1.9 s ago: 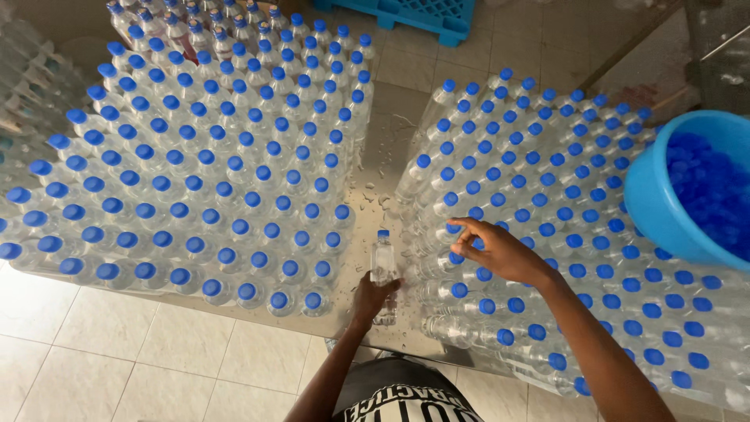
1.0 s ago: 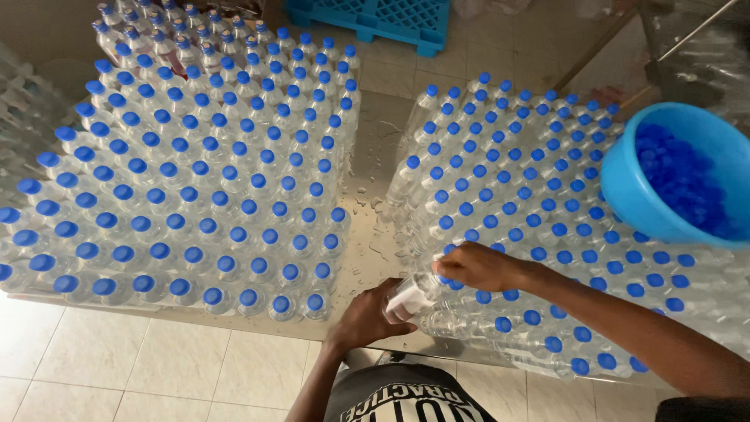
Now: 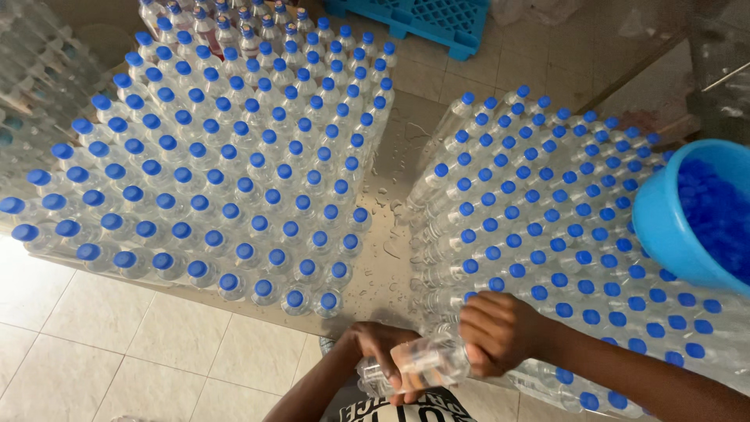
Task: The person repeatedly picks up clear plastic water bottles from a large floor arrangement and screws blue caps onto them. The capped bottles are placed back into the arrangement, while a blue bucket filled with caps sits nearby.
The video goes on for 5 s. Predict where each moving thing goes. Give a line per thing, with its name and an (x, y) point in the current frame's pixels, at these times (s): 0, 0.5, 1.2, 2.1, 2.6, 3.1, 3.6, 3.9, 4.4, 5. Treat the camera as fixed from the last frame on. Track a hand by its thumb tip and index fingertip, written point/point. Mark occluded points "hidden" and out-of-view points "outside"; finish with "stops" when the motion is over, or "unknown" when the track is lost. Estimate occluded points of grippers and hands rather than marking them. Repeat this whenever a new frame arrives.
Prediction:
clear water bottle with blue cap: (420, 365) (417, 290) (367, 209) stops
clear water bottle with blue cap: (425, 191) (425, 191) (425, 191) (419, 216) (411, 274) (396, 277) (418, 271) (428, 279) (392, 288) (432, 315)
left hand: (394, 385)/(432, 384) (420, 313)/(405, 266) (385, 308)/(370, 275) (409, 296)/(394, 262) (438, 284)/(417, 265) (423, 282)/(405, 279) (443, 293)/(414, 262) (445, 307)/(423, 257) (420, 297)/(394, 283) (439, 354)/(429, 306)
right hand: (467, 345)/(468, 336) (431, 255)/(442, 263) (359, 193)/(374, 188) (427, 212)/(430, 202) (445, 240)/(440, 216) (489, 272)/(477, 252) (472, 274)/(463, 257) (478, 278)/(465, 252) (477, 299)/(468, 284) (471, 305)/(461, 286)

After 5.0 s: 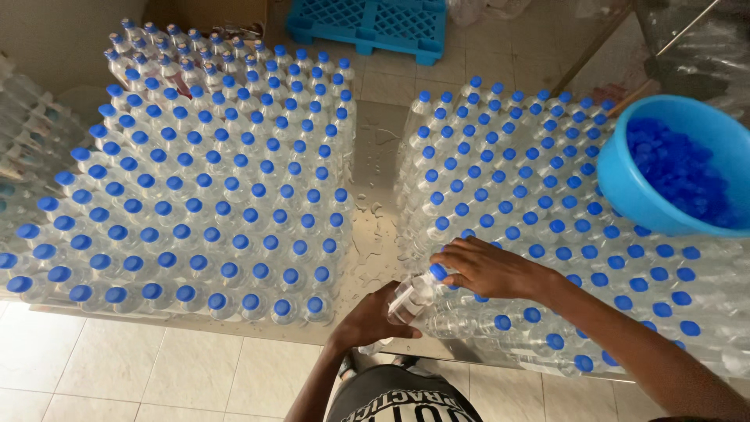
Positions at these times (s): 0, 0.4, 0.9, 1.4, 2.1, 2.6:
clear water bottle with blue cap: (410, 300) (427, 330) (459, 323) (480, 327) (428, 347) (402, 286)
left hand: (420, 335)/(409, 293) (428, 365)/(434, 324) (469, 358)/(463, 311) (491, 363)/(484, 317) (411, 373)/(438, 366) (398, 311)/(393, 267)
right hand: (445, 284)/(434, 268) (457, 311)/(492, 317) (504, 321)/(494, 295) (519, 328)/(505, 289) (478, 354)/(471, 313) (428, 253)/(453, 262)

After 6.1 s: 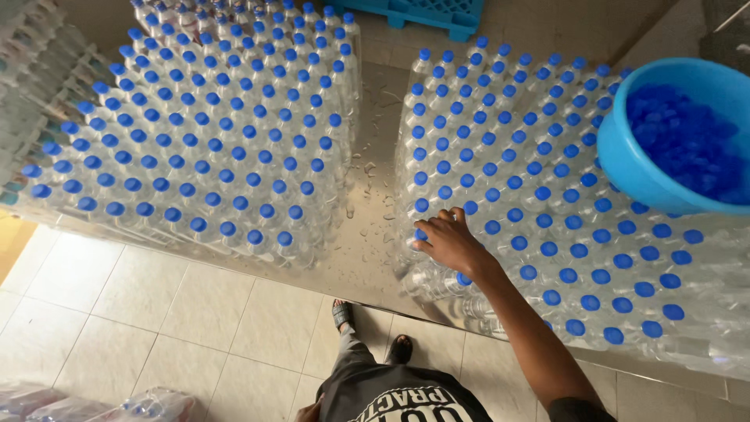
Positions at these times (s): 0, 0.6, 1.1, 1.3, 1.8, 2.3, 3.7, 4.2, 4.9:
clear water bottle with blue cap: (415, 247) (397, 254) (349, 250) (354, 249) (349, 244) (355, 226) (359, 227) (361, 235) (353, 246)
left hand: (324, 414)/(329, 379) (322, 393)/(326, 388) (367, 277)/(347, 209) (370, 263)/(361, 233) (365, 244)/(355, 237) (377, 233)/(363, 218) (371, 255)/(363, 223) (369, 264)/(370, 225) (370, 257)/(352, 237)
right hand: (414, 243)/(417, 229) (393, 252)/(397, 240) (343, 249)/(352, 229) (367, 221)/(375, 187) (383, 242)/(382, 224) (393, 223)/(392, 212) (386, 215)/(378, 197) (379, 203)/(415, 231) (407, 222)/(424, 232)

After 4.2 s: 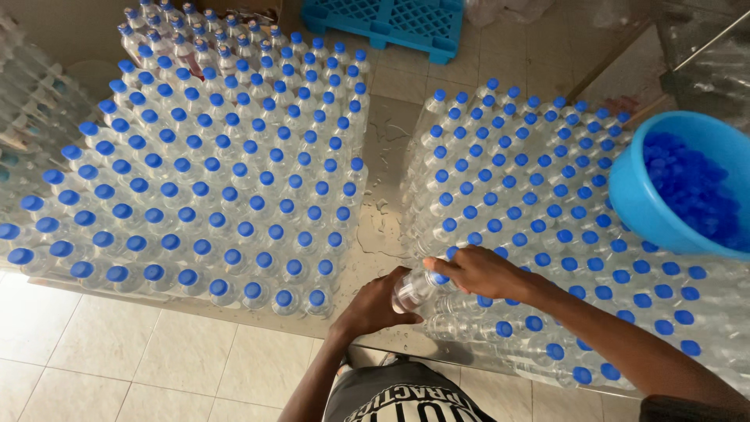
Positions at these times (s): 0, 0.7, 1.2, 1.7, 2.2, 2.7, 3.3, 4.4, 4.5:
clear water bottle with blue cap: (411, 293) (382, 292) (410, 307) (407, 347) (408, 290) (403, 184) (360, 158) stops
clear water bottle with blue cap: (437, 259) (437, 259) (437, 259) (437, 259) (437, 259) (437, 259) (437, 259) (427, 284) (425, 285)
left hand: (419, 323)/(414, 279) (403, 304)/(379, 281) (419, 341)/(411, 296) (398, 381)/(424, 364) (418, 303)/(418, 257) (418, 261)/(375, 205) (399, 306)/(382, 264) (436, 307)/(415, 249) (437, 314)/(418, 250)
right hand: (431, 261)/(470, 289) (457, 277)/(471, 285) (437, 289)/(442, 283) (449, 338)/(452, 316) (443, 254)/(461, 267) (404, 167)/(413, 160) (351, 146)/(361, 149) (436, 285)/(433, 268) (435, 288)/(432, 269)

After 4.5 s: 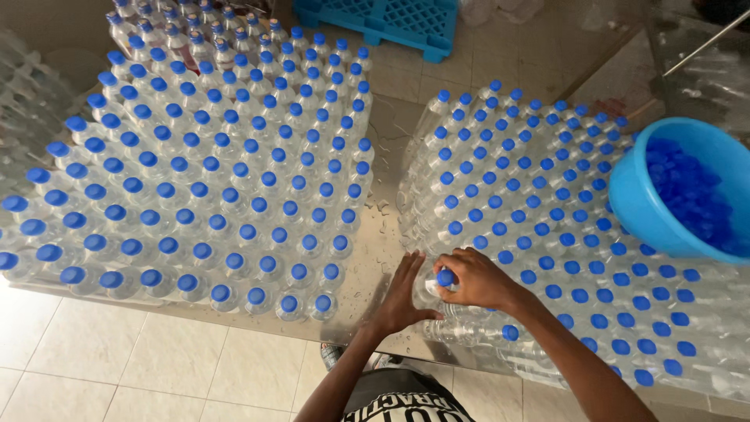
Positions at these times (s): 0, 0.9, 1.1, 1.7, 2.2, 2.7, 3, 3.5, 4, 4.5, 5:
clear water bottle with blue cap: (431, 288) (389, 278) (393, 274) (404, 274) (384, 291) (429, 305) (450, 313) (479, 364) (453, 296) (404, 174) (367, 142)
left hand: (444, 317)/(423, 253) (410, 282)/(391, 275) (415, 285)/(394, 272) (424, 297)/(398, 267) (404, 303)/(380, 288) (436, 339)/(418, 299) (453, 348)/(445, 304) (463, 383)/(490, 375) (452, 307)/(450, 271) (441, 270)/(403, 211) (418, 311)/(406, 267)
right hand: (441, 291)/(438, 272) (462, 289)/(454, 265) (457, 287)/(448, 267) (469, 274)/(459, 253) (474, 282)/(469, 277) (467, 290)/(455, 271) (476, 289)/(488, 300) (547, 365)/(536, 332) (481, 265)/(497, 275) (404, 155)/(417, 153) (357, 126)/(371, 127)

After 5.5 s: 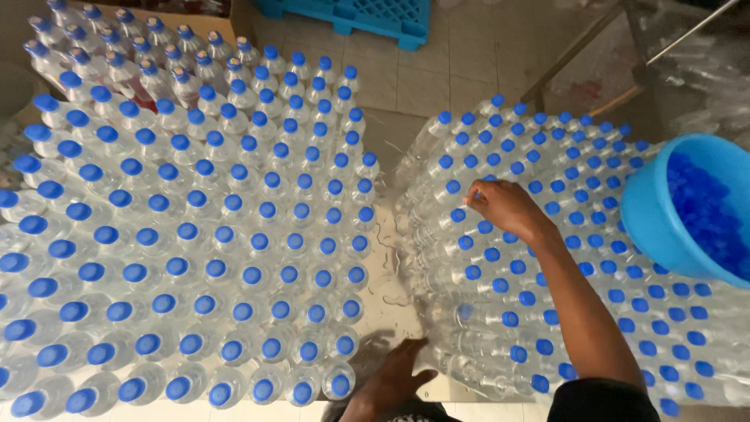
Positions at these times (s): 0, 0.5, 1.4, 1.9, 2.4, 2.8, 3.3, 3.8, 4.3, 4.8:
clear water bottle with blue cap: (450, 281) (441, 295) (407, 309) (442, 329) (451, 359) (449, 387) (451, 394) (445, 268) (379, 158) (371, 145)
left hand: (434, 372)/(427, 339) (445, 342)/(422, 296) (432, 318)/(401, 308) (464, 363)/(432, 319) (471, 404)/(455, 338) outside/(468, 379) outside/(474, 387) (462, 308)/(411, 252) (365, 365)/(320, 324) (392, 365)/(358, 318)
right hand: (467, 200)/(470, 206) (452, 296)/(455, 281) (497, 319)/(485, 305) (480, 312)/(466, 291) (486, 350)/(485, 331) (481, 322)/(509, 348) (477, 333)/(501, 349) (441, 238)/(436, 237) (374, 133)/(376, 127) (383, 125)/(385, 125)

